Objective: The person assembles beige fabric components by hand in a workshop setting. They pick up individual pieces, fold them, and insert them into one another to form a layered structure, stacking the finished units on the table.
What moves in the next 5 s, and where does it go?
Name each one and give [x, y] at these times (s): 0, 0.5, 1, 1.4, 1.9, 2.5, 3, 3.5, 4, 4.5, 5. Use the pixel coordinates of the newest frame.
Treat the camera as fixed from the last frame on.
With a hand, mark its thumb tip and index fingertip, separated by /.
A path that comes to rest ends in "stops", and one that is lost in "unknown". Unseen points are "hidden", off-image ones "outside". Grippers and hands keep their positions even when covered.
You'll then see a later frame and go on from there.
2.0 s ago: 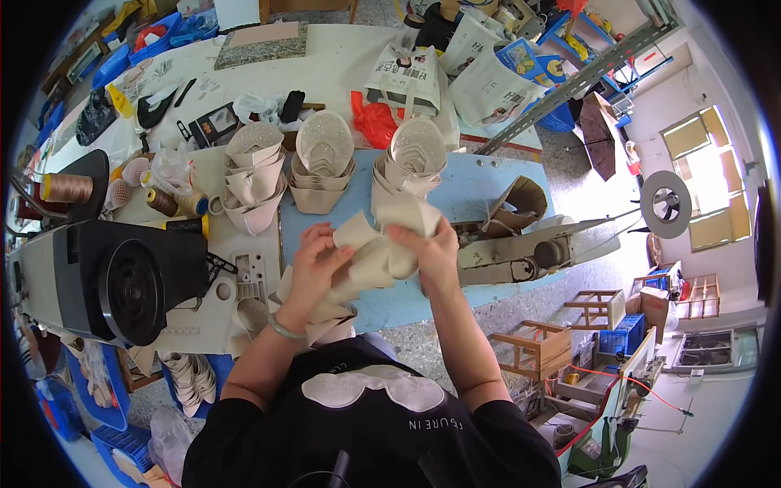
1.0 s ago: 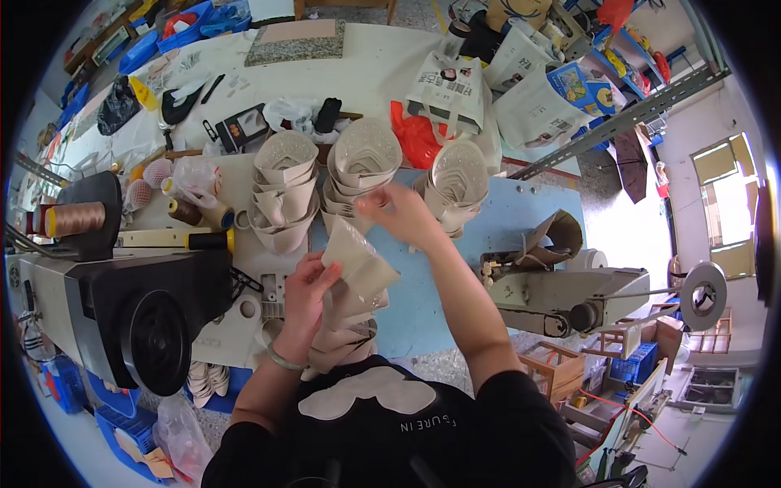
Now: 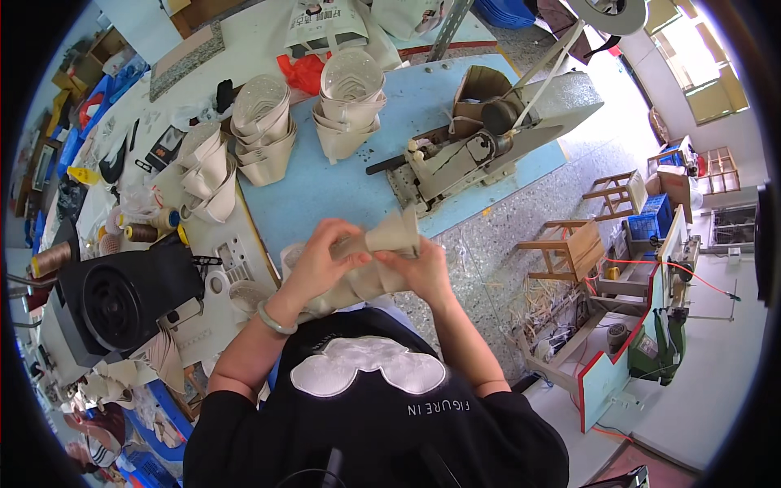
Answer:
loose bunch of beige shoe uppers: [360, 266] [346, 279] [342, 282] [327, 281] [371, 306] [408, 325] [493, 330] [479, 344] [381, 359] [312, 392] [307, 392]
small nested bundle of beige shoe uppers: [395, 233] [433, 236] [366, 258] [486, 259] [456, 278] [447, 292] [542, 307] [559, 310] [464, 240] [315, 225] [321, 223]
left hand: [364, 261]/[356, 245] [345, 288]/[348, 273] [336, 293]/[330, 276] [308, 285]/[319, 284] [359, 302]/[365, 292] [390, 315]/[391, 296] [482, 331]/[484, 328] [451, 323]/[454, 328] [334, 357]/[350, 348] [272, 408]/[283, 399] [264, 405]/[273, 394]
right hand: [379, 258]/[391, 240] [408, 227]/[412, 219] [357, 278]/[359, 260] [492, 243]/[491, 236] [427, 275]/[428, 268] [424, 330]/[437, 301] [547, 299]/[551, 294] [564, 310]/[560, 303] [460, 255]/[464, 244] [308, 223]/[331, 205] [353, 213]/[357, 205]

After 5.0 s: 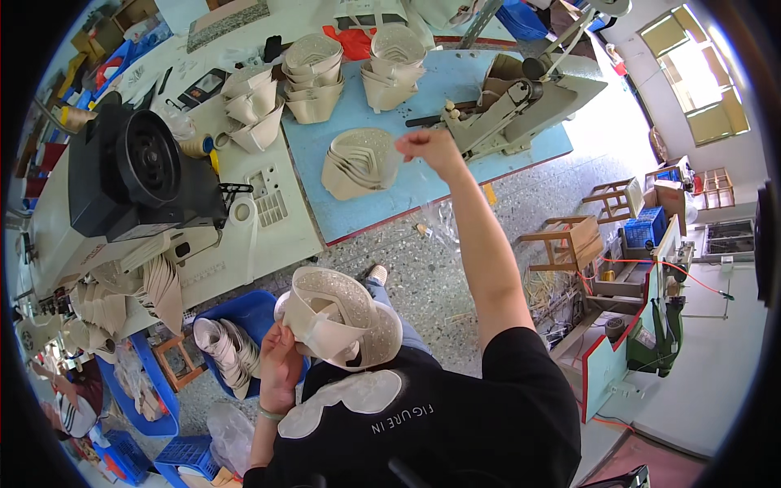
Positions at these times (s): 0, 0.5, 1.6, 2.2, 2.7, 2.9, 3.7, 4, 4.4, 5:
loose bunch of beige shoe uppers: [338, 317] [361, 299] [504, 334] [492, 361] [494, 358] [496, 349] [470, 343] [473, 349] [488, 323] [488, 336]
left hand: [286, 331]/[297, 320] [328, 304]/[340, 296] [487, 351]/[488, 331] [495, 379]/[483, 353] [478, 373]/[459, 354] [484, 367]/[468, 343] [477, 350]/[467, 333] [438, 358]/[424, 345] [472, 355]/[469, 347] [484, 335]/[472, 328]
right hand: [399, 146]/[401, 142] [509, 237]/[534, 197] [505, 350]/[528, 338] [499, 377]/[500, 337] [511, 359]/[506, 327] [509, 360]/[505, 326] [477, 355]/[464, 332] [481, 350]/[475, 320] [492, 323]/[499, 300] [484, 349]/[479, 307]

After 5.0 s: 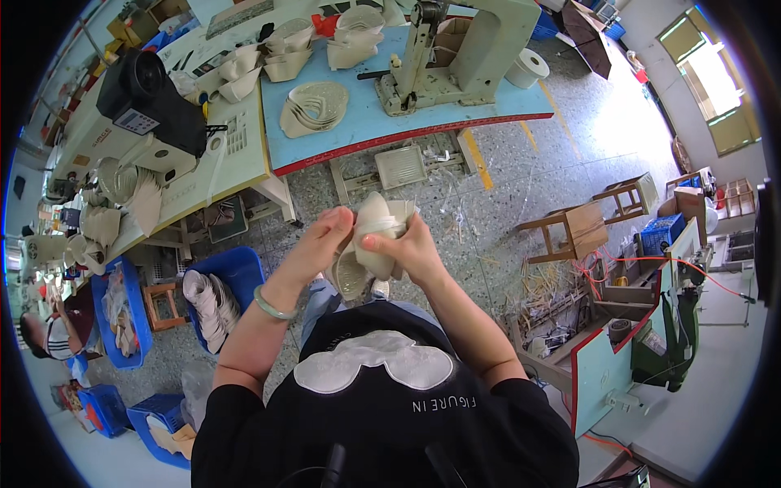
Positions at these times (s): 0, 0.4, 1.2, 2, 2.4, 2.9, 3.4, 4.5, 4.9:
loose bunch of beige shoe uppers: [378, 238] [373, 243] [417, 230] [433, 199] [372, 258] [330, 181] [335, 63] [309, 35] outside
left hand: [360, 225]/[361, 227] [356, 263]/[352, 256] [323, 203]/[316, 188] [366, 279]/[355, 276] [354, 224]/[347, 215] [301, 174]/[321, 170] [277, 125]/[285, 134] [268, 76]/[290, 71] [344, 79]/[345, 84]
right hand: [362, 245]/[379, 213] [367, 259]/[378, 223] [395, 239]/[407, 219] [417, 215]/[419, 197] [371, 278]/[360, 254] [311, 216]/[319, 207] [298, 91]/[320, 83] [291, 42]/[311, 33] [357, 19]/[364, 4]

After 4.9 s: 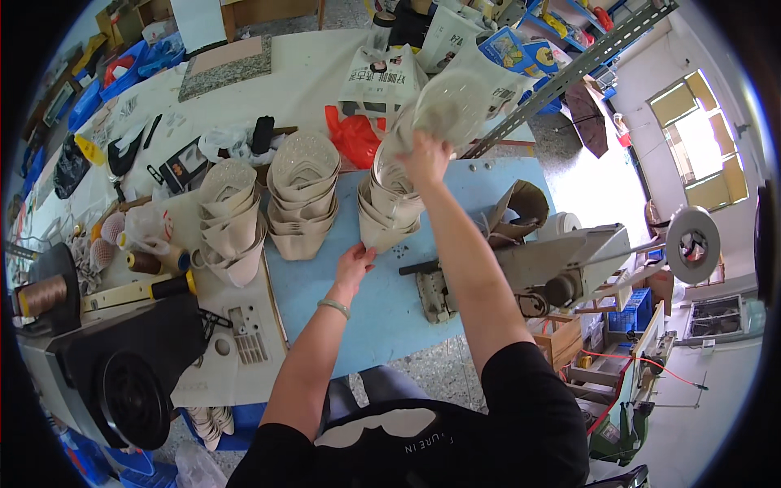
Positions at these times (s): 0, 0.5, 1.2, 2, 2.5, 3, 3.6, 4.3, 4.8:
stack of beige shoe uppers: [390, 205] [370, 252] [351, 271] [328, 326] [330, 325] [332, 324] [324, 322] [323, 315] [322, 314]
stack of beige shoe uppers: [301, 195] [301, 195] [301, 195] [301, 193] [321, 185] [395, 158] [328, 253] hidden hidden
loose bunch of beige shoe uppers: [437, 122] [381, 208] hidden hidden hidden hidden hidden hidden hidden
left hand: [374, 249]/[371, 245] [345, 324]/[345, 314] [320, 329]/[325, 329] [296, 397]/[315, 392] unknown
right hand: [403, 160]/[418, 140] [371, 259]/[370, 233] [352, 295]/[363, 243] [289, 224]/[298, 176] [320, 219]/[325, 177] [351, 219]/[368, 180] [333, 320]/[322, 279] [231, 236]/[230, 204] [220, 269]/[218, 240]

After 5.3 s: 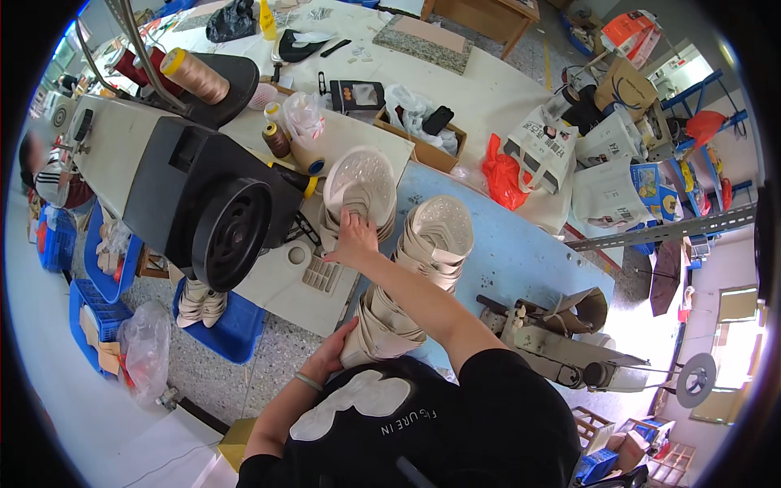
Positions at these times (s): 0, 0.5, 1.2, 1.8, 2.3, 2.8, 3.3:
stack of beige shoe uppers: [405, 287] [406, 289] [411, 302] [240, 400] [222, 346] [238, 306] [216, 302]
stack of beige shoe uppers: [358, 201] [460, 173] [451, 248] hidden hidden hidden hidden
left hand: [355, 318]/[376, 322] [349, 314]/[376, 320] [361, 323]/[388, 326] [210, 418]/[225, 413] [207, 369]/[217, 364] [223, 322]/[231, 320] [217, 322]/[213, 317]
right hand: [328, 258]/[349, 206] [430, 212]/[449, 175] [425, 278]/[433, 273] [242, 399]/[249, 387] [216, 331]/[229, 329] [234, 296]/[246, 292] [200, 315]/[205, 308]

